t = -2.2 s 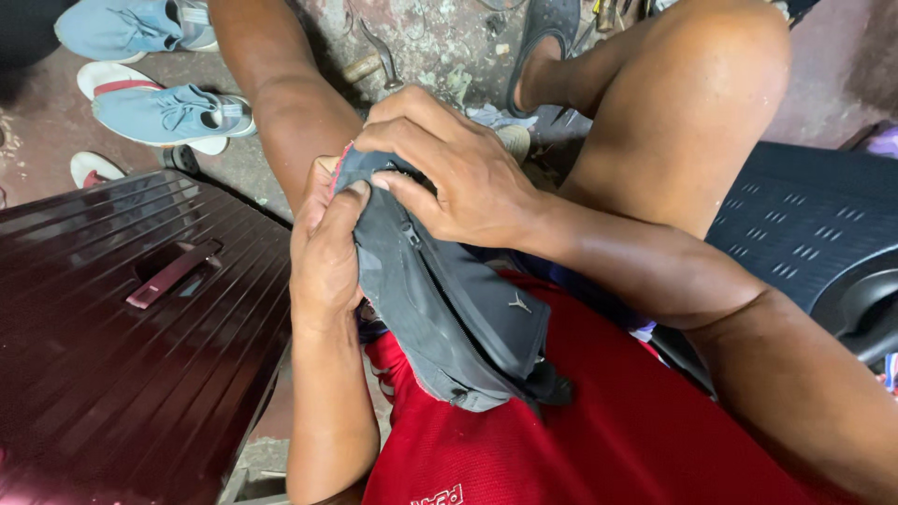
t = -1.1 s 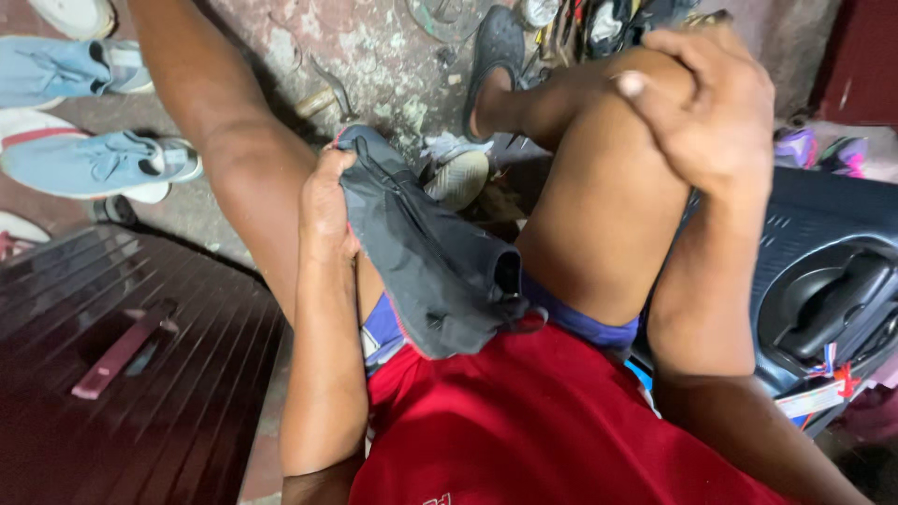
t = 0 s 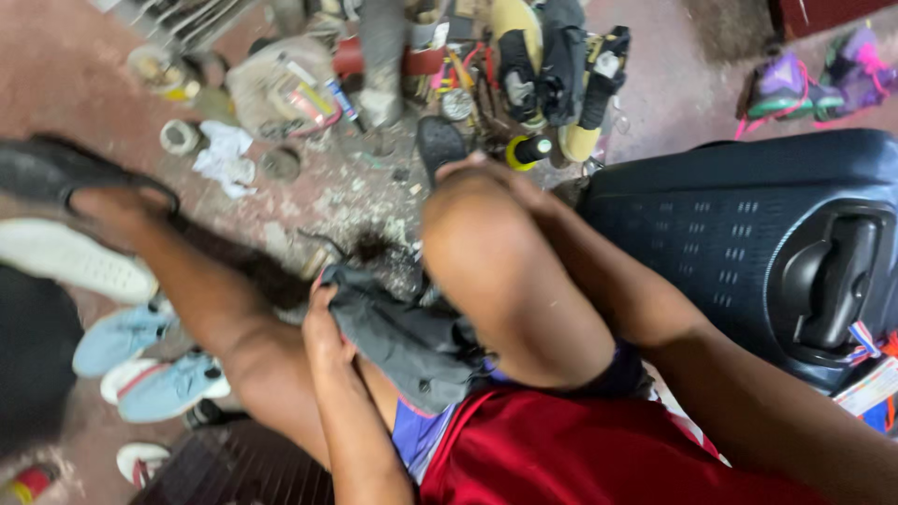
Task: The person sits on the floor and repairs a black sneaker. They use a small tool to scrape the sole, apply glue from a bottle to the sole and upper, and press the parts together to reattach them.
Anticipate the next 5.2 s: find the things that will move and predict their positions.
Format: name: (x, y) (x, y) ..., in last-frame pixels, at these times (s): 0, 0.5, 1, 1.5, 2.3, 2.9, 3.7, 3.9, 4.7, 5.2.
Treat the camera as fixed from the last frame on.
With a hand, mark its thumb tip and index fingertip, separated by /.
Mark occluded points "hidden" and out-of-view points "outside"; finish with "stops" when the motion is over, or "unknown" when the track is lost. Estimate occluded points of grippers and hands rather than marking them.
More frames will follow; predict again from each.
black sneaker with red trim: (400, 339) (381, 352) (373, 288) (387, 269) (384, 268) (377, 252) (387, 255) (391, 251) stops
slim metal hand tool: hidden hidden hidden hidden (492, 154) (462, 88) hidden hidden hidden hidden
left hand: (333, 288)/(335, 268) (340, 292)/(344, 282) (343, 257)/(341, 243) (336, 239)/(333, 221) (337, 236)/(327, 218) (340, 238)/(327, 218) (357, 249)/(345, 226) (362, 242)/(351, 218) (377, 239)/(365, 216) (383, 245)/(370, 221)
right hand: (475, 151)/(441, 157) (468, 154)/(459, 157) (496, 184)/(485, 157) (501, 185)/(484, 163) (504, 175)/(501, 170) (466, 100)/(466, 80) (392, 196)/(387, 194) (399, 206)/(394, 203) (309, 185)/(292, 176) (271, 174)/(255, 166)

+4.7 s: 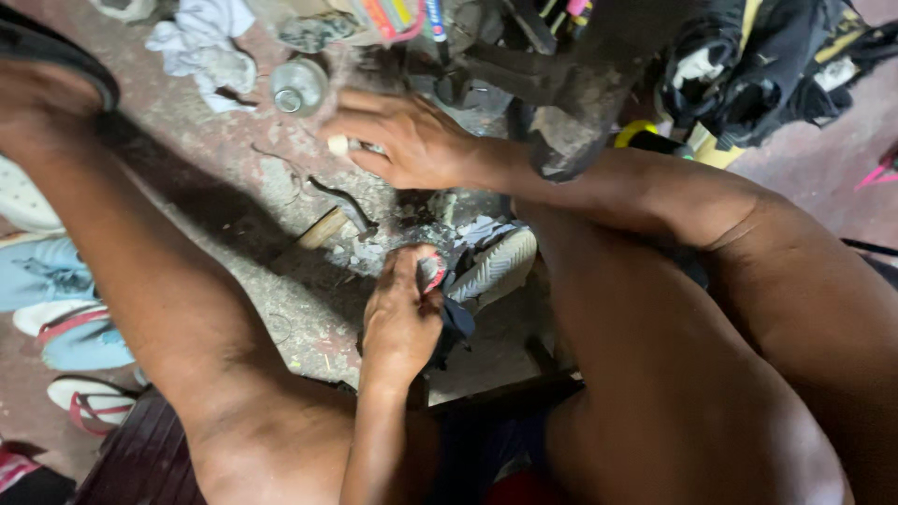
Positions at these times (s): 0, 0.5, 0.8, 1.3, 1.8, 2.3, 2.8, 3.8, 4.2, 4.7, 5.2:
black sneaker with red trim: (449, 316) (443, 318) (446, 317) (453, 306) (461, 307) (460, 301) (455, 301) (459, 301) (461, 299) (461, 296) (470, 284)
small crumpled white rag: (480, 230) (480, 230) (480, 230) (480, 230) (480, 230) (480, 230) (480, 230) (496, 242) (486, 233) (492, 238) (492, 238)
left hand: (430, 290)/(425, 249) (435, 296)/(429, 253) (431, 296)/(426, 253) (421, 284)/(413, 245) (421, 285)/(413, 247) (417, 280)/(407, 241) (417, 282)/(404, 242) (417, 286)/(403, 244) (414, 283)/(402, 245) (406, 284)/(393, 245) (419, 276)/(418, 235)
right hand: (353, 156)/(331, 135) (296, 111)/(272, 87) (280, 120)/(246, 92) (275, 104)/(272, 92) (272, 113)/(274, 103) (468, 168)/(476, 165) (511, 167)/(508, 150) (476, 221)/(472, 209) (478, 225)/(471, 220) (507, 177)/(505, 172) (549, 202)/(551, 201)

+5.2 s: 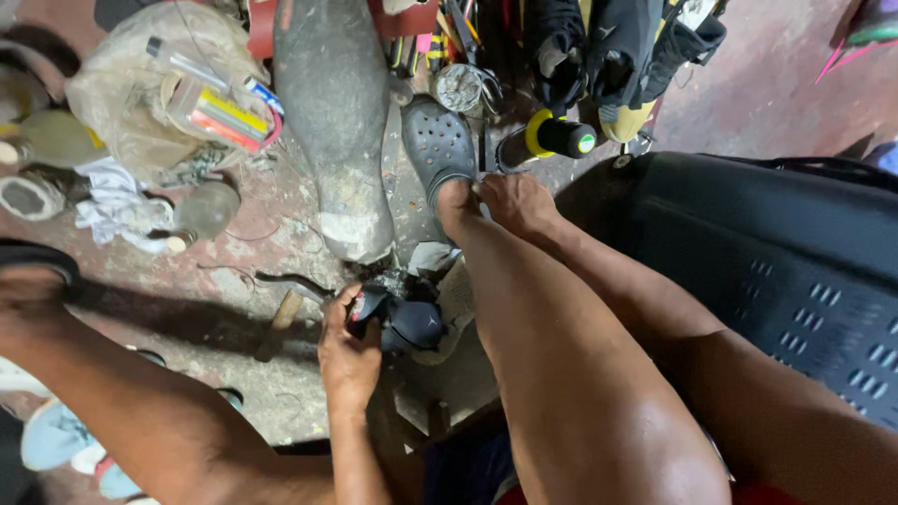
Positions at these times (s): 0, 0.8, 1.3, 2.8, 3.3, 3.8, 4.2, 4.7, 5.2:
black sneaker with red trim: (403, 320) (405, 290) (402, 274) (389, 281) stops
glass bottle with yellow and red label: (56, 140) (56, 140) (56, 140) hidden hidden hidden (261, 364) (293, 287) (285, 277)
left hand: (374, 321)/(356, 287) (381, 320)/(391, 345) (412, 328)/(391, 318) unknown
right hand: (484, 199)/(488, 197) (473, 191)/(469, 193) (479, 185)/(472, 188) (472, 178)/(467, 189) (458, 186)/(452, 195) (449, 182)/(443, 185) (530, 139)/(505, 128) outside (170, 500)/(164, 427)

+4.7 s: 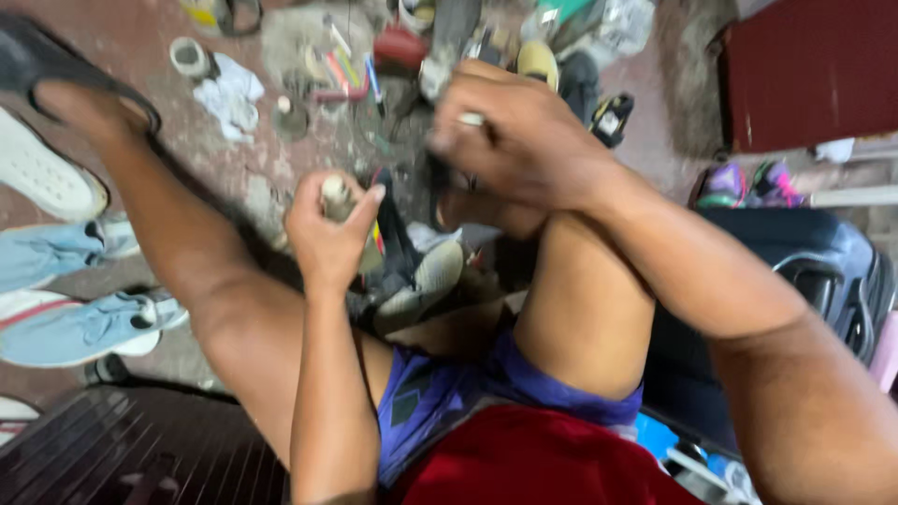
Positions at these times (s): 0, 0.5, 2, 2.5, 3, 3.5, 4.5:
glass bottle with yellow and red label: (351, 217) (350, 206) (357, 229) (358, 228) (357, 228) (365, 209) (380, 176)
small white applicator wad: (471, 121) hidden (452, 49) (451, 57) (440, 59) (415, 81) (368, 122)
left hand: (370, 197)/(347, 196) (368, 192)/(341, 144) (389, 210)/(371, 186) (389, 206)/(368, 181) (387, 207)/(365, 177) (384, 202)/(357, 166) (394, 191)/(366, 160)
right hand: (444, 144)/(452, 138) (342, 189)/(346, 159) (458, 48)/(456, 40) (453, 56)/(437, 30) (451, 39)/(451, 23) (402, 179)/(395, 172) (364, 128)/(355, 120)

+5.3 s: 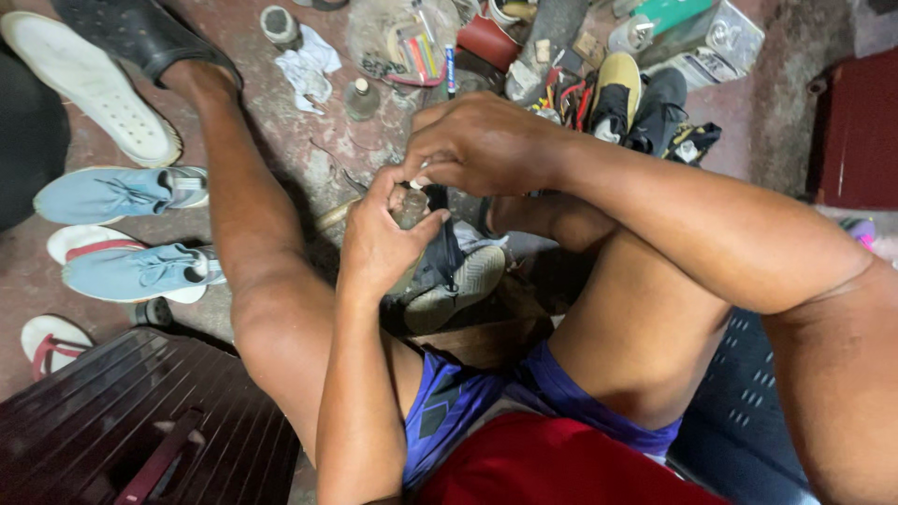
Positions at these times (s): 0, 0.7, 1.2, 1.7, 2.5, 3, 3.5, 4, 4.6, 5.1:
glass bottle with yellow and red label: (404, 231) (402, 257) (400, 263) (400, 267) (402, 270) (403, 253) (383, 187) (370, 167) (360, 152) hidden
small white applicator wad: (417, 182) hidden hidden hidden hidden hidden (436, 109) (475, 90) (522, 88) (514, 94)
left hand: (444, 215)/(416, 177) (448, 227)/(414, 192) (446, 234)/(416, 191) (444, 240)/(417, 192) (446, 242)/(416, 192) (445, 211)/(427, 206) (396, 168)/(386, 161) (349, 138)/(348, 127) (373, 151)/(345, 120) (418, 193)/(405, 186)
right hand: (431, 181)/(410, 177) (424, 185)/(417, 177) (428, 188)/(420, 182) (431, 193)/(423, 187) (434, 187)/(426, 191) (438, 174)/(427, 173) (445, 103)/(442, 92) (480, 72)/(497, 66) (526, 80)/(541, 77) (521, 86)/(547, 75)

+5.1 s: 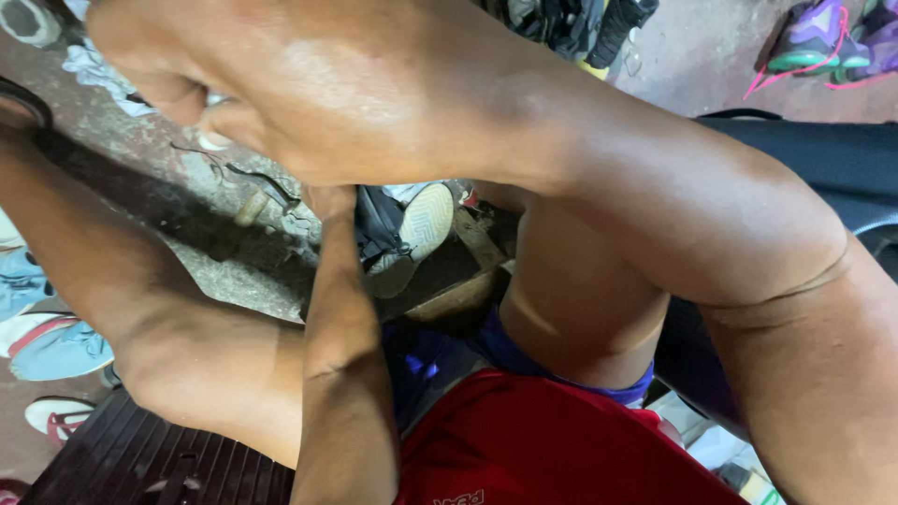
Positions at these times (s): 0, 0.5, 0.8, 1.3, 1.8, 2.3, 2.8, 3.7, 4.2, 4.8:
black sneaker with red trim: (376, 222) (389, 303) outside outside outside outside outside outside outside outside
small white applicator wad: (213, 139) (97, 149) (61, 492) (196, 491) (176, 502) (154, 448) outside outside outside outside
left hand: (341, 152)/(325, 146) (280, 205)/(246, 140) outside outside/(264, 428) (273, 503)/(271, 445) (265, 504)/(241, 434) (286, 494)/(237, 421) outside/(219, 434) outside/(244, 434) outside/(239, 449)
right hand: (233, 111)/(243, 94) (117, 113)/(108, 100) (87, 483)/(80, 461) (214, 484)/(208, 473) (190, 492)/(181, 483) (171, 445)/(160, 432) outside outside outside outside

